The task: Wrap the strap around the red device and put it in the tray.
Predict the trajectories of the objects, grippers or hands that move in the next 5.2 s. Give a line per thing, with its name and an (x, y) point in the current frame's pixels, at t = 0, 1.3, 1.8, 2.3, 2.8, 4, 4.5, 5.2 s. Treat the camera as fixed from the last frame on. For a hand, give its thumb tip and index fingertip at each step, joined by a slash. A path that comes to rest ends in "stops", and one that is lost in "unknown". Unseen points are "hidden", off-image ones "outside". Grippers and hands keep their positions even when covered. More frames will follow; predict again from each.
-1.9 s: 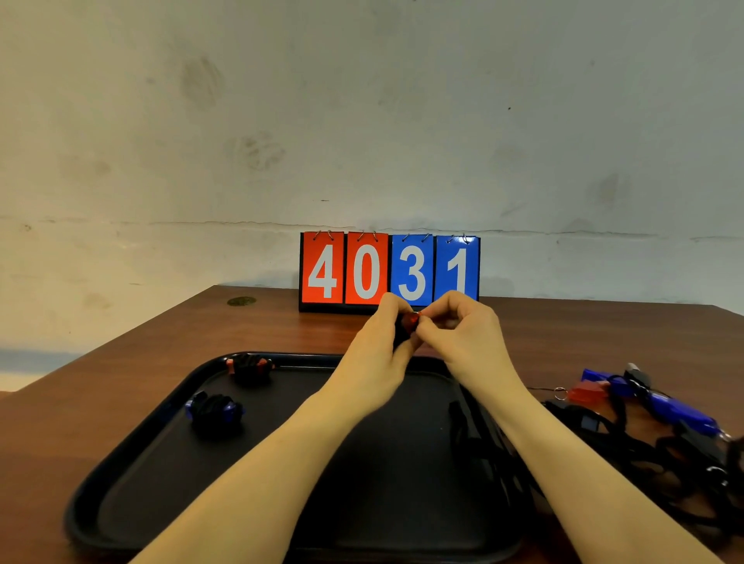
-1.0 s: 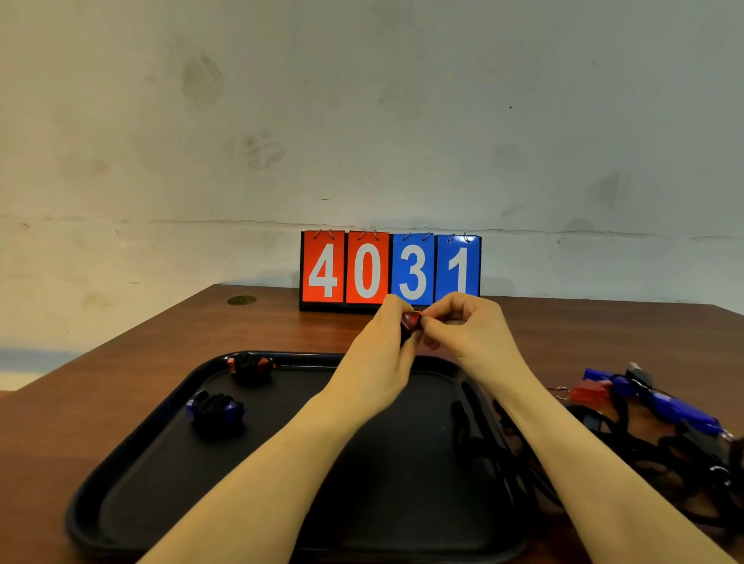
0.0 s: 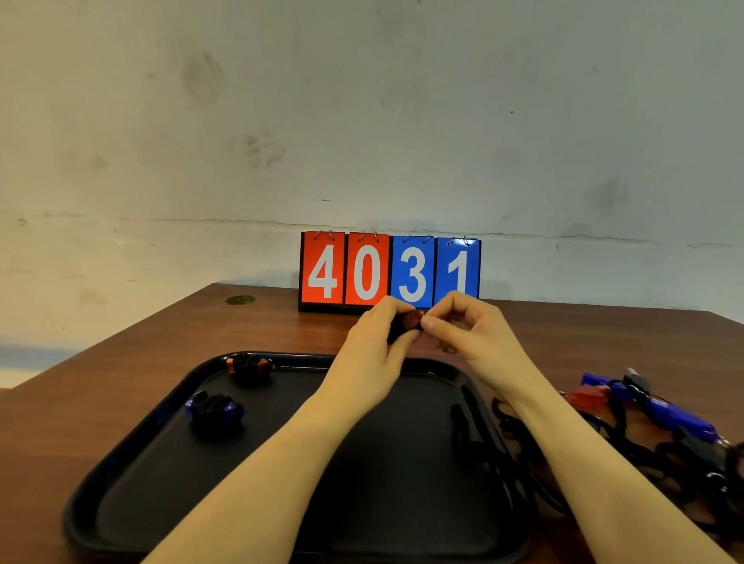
red whistle with black strap: (406, 323) (268, 385) (164, 479) (158, 483) (152, 487) stops
red whistle with black strap: (587, 398) (587, 398) (587, 398) (587, 398) (587, 398) (526, 378) (448, 325) (390, 311)
left hand: (418, 329)/(417, 308) (275, 398)/(273, 358) (154, 499)/(169, 455) (205, 429)/(222, 410) (452, 408)/(458, 409) (508, 340)/(507, 337) (432, 321)/(424, 289) (403, 313)/(393, 291)
right hand: (420, 319)/(423, 324) (303, 381)/(296, 392) (194, 477)/(179, 492) (253, 429)/(243, 434) (518, 390)/(497, 389) (517, 338)/(507, 340) (457, 292)/(444, 284) (456, 320)/(439, 309)

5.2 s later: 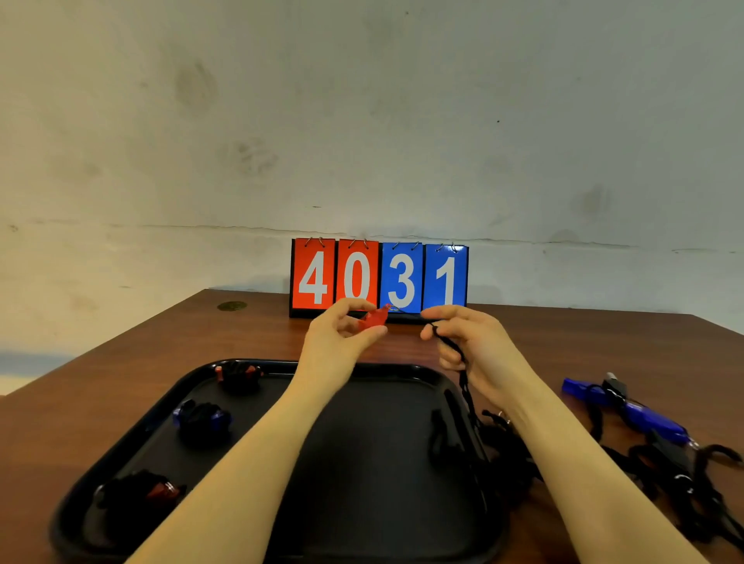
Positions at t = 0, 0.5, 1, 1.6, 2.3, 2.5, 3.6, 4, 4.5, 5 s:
red whistle with black strap: (374, 319) (383, 319) (394, 318) (402, 361) (429, 370) (424, 341) (402, 333) (419, 354) (406, 319) (389, 322)
left hand: (386, 322)/(377, 300) (370, 318)/(380, 297) (380, 327)/(382, 320) (392, 348)/(396, 336) (407, 362)/(414, 347) (399, 345)/(403, 326) (386, 331)/(386, 318) (397, 348)/(405, 336) (384, 327)/(385, 310) (370, 322)/(371, 311)
right hand: (439, 328)/(422, 317) (459, 313)/(449, 306) (439, 326)/(438, 331) (390, 349)/(381, 340) (422, 326)/(420, 319) (421, 331)/(417, 323) (413, 317)/(408, 310) (423, 319)/(421, 314) (413, 333)/(408, 336) (395, 352)/(385, 351)

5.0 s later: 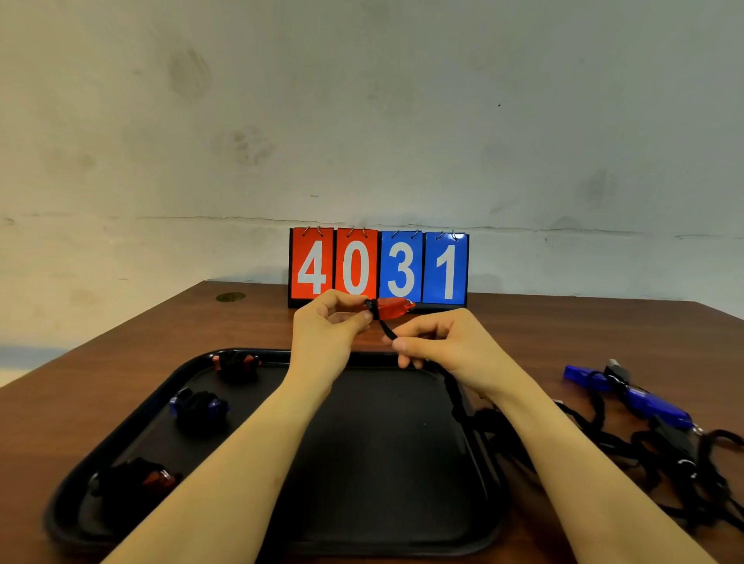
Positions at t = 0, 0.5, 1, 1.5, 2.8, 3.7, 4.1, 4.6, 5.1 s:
red whistle with black strap: (387, 308) (393, 320) (416, 341) (408, 308) (402, 332) (396, 311) (380, 319) (396, 325) (407, 326)
left hand: (368, 309)/(368, 297) (376, 315)/(380, 306) (391, 334)/(400, 321) (381, 314)/(383, 298) (381, 326)/(388, 315) (374, 314)/(374, 297) (361, 316)/(364, 305) (375, 320)/(381, 307) (383, 325)/(390, 311)
right hand: (393, 339)/(383, 339) (410, 313)/(404, 309) (421, 311)/(418, 299) (404, 321)/(399, 328) (419, 307)/(415, 299) (397, 331)/(386, 337) (393, 332)/(386, 336) (411, 319)/(406, 307) (420, 310)/(415, 307)

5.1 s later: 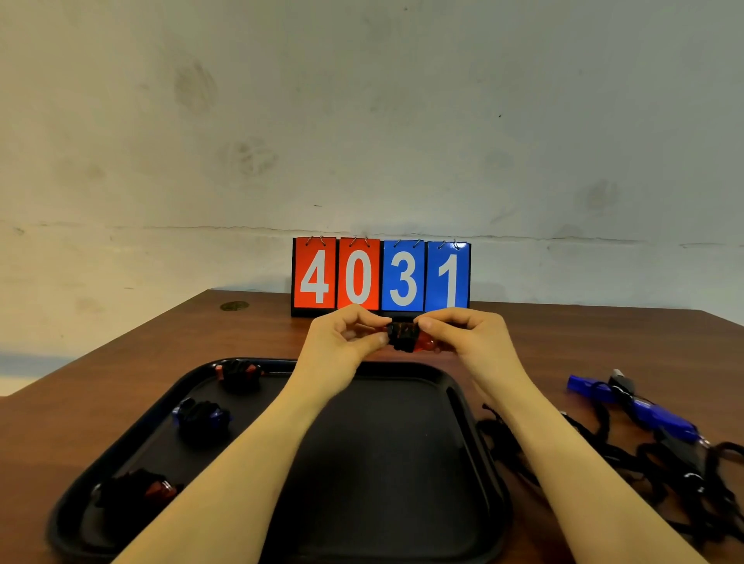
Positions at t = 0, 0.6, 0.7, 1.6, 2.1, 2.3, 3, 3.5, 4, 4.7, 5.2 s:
red whistle with black strap: (408, 336) (400, 313) (396, 311) (397, 328) (392, 331) (390, 334) stops
left hand: (384, 335)/(391, 321) (376, 320)/(375, 302) (374, 317)/(372, 300) (407, 336)/(401, 306) (406, 340)/(399, 313) (407, 344)/(402, 315) (400, 345)/(401, 319) (391, 326)/(390, 321) (393, 326)/(392, 326) (407, 345)/(407, 328) (404, 342)/(402, 328)
right hand: (421, 320)/(416, 318) (419, 320)/(411, 311) (414, 323)/(409, 309) (411, 326)/(414, 324) (411, 325)/(412, 316) (410, 328)/(411, 321) (407, 335)/(401, 324) (400, 334)/(392, 322) (399, 337)/(393, 326) (403, 337)/(408, 332) (403, 333)/(397, 322)

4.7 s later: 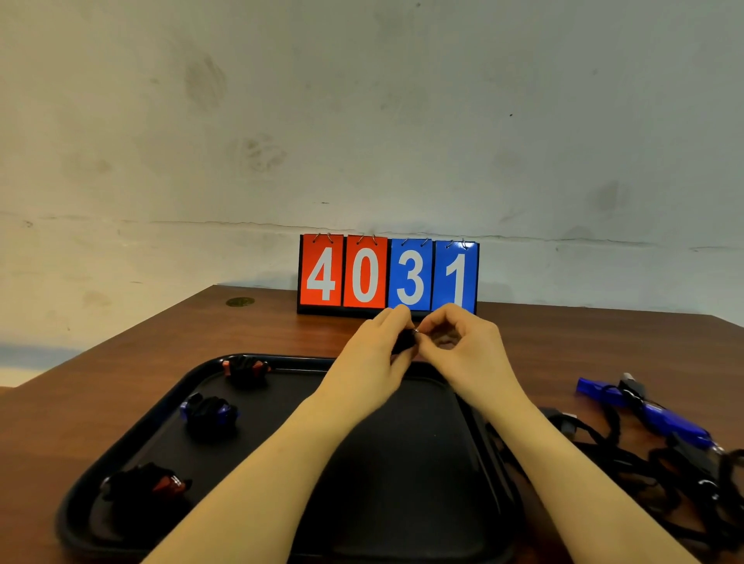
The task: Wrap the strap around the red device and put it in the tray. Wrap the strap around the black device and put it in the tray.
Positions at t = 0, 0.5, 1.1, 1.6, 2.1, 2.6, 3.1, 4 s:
red whistle with black strap: (405, 340) (401, 336) (399, 336) (401, 325) (348, 337) (318, 366) (324, 370) (344, 379)
black whistle with black strap: (559, 421) (559, 421) (559, 421) (559, 421) (559, 421) (559, 421) (559, 421) (540, 423)
left hand: (416, 344)/(417, 327) (414, 342)/(412, 327) (412, 341)/(415, 326) (415, 330)/(417, 322) (362, 349)/(374, 320) (322, 366)/(326, 348) (332, 364)/(328, 334) (507, 392)/(508, 389)
right hand: (413, 336)/(418, 331) (413, 332)/(407, 321) (411, 332)/(411, 334) (413, 315)/(416, 321) (375, 322)/(377, 325) (343, 357)/(344, 366) (353, 354)/(356, 358) (540, 413)/(521, 387)

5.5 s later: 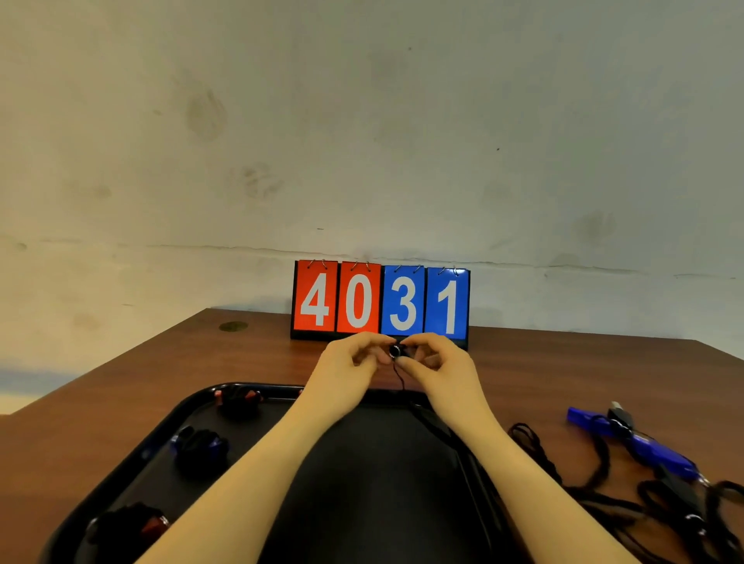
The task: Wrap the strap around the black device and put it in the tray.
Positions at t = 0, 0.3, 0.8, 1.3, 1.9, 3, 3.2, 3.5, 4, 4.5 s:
black whistle with black strap: (396, 351) (393, 358) (379, 349) (385, 355) (392, 338) (411, 391) (416, 393) (411, 363) (386, 349) (392, 369)
left hand: (375, 351)/(395, 336) (388, 363)/(399, 334) (373, 349)/(377, 320) (369, 356)/(376, 335) (376, 353)/(384, 350) (392, 390)/(400, 374) (394, 389)/(402, 373) (387, 372)/(393, 354) (367, 354)/(365, 341) (376, 369)/(375, 358)
right hand: (398, 356)/(399, 344) (398, 358)/(393, 347) (409, 355)/(403, 363) (450, 339)/(439, 336) (425, 356)/(426, 357) (402, 364)/(395, 355) (411, 356)/(409, 348) (412, 360)/(406, 353) (383, 378)/(374, 380) (399, 356)/(396, 349)

